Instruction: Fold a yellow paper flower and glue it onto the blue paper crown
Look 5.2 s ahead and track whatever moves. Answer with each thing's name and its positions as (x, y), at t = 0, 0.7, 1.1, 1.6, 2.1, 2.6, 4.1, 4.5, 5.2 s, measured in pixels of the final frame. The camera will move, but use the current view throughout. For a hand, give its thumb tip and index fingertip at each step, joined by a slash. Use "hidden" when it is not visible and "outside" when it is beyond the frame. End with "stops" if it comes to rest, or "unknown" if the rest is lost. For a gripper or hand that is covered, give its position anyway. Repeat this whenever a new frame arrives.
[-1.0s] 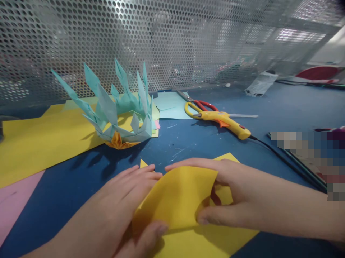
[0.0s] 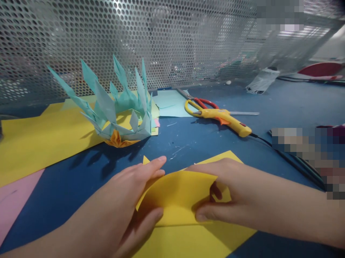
small folded yellow paper: (177, 199) (168, 190) (168, 195) (168, 199) (168, 199) (167, 200) (166, 198) (168, 197) (171, 193)
left hand: (155, 204)/(164, 166) (165, 206)/(168, 159) (165, 209)/(175, 176) (160, 217)/(173, 189) (163, 213)/(174, 190) (161, 221)/(179, 188) (153, 217)/(182, 190) (151, 212)/(171, 188) (148, 214)/(177, 221)
right hand: (199, 210)/(184, 207) (196, 199)/(167, 206) (188, 217)/(179, 236) (196, 212)/(182, 241) (187, 215)/(168, 238) (183, 222)/(157, 238) (186, 219)/(173, 233) (182, 218)/(178, 235) (198, 217)/(197, 220)

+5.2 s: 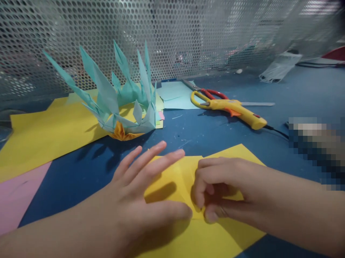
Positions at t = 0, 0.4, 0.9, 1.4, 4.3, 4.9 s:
small folded yellow paper: (177, 186) (177, 194) (178, 184) (179, 187) stops
left hand: (154, 207)/(184, 215) (163, 222)/(195, 220) (159, 234)/(171, 238) (151, 214)/(153, 234) unknown
right hand: (206, 211)/(205, 215) (214, 207)/(212, 215) (213, 207)/(222, 221) (213, 206)/(215, 221) (214, 215)/(210, 233) (236, 215)/(239, 241)

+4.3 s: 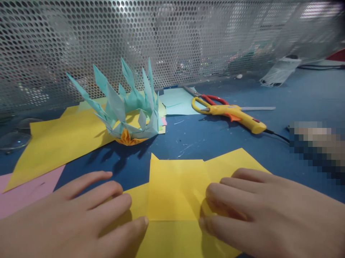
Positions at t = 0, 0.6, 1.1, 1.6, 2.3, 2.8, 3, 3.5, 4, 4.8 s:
small folded yellow paper: (178, 190) (180, 190) (179, 192) (184, 210) (184, 211) (185, 215) (186, 220) (185, 234) stops
right hand: (216, 218)/(212, 235) (238, 218)/(241, 243) (195, 184)/(172, 167) (181, 222)/(167, 156) (189, 177)/(192, 177) (171, 194)/(175, 186) (169, 216)/(176, 210) (183, 212)/(184, 219) (181, 215)/(183, 221) (184, 211)/(181, 222)

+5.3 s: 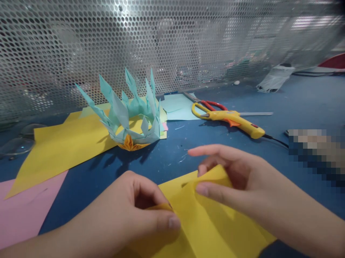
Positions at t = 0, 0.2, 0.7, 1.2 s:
small folded yellow paper: (197, 222) (195, 221) (194, 217) (196, 215)
left hand: (185, 233)/(173, 231) (182, 225)/(165, 223) (182, 224)/(166, 220) (188, 245)/(184, 224)
right hand: (190, 186)/(183, 159) (190, 182)/(189, 157) (197, 178)/(199, 158) (192, 179)/(197, 173)

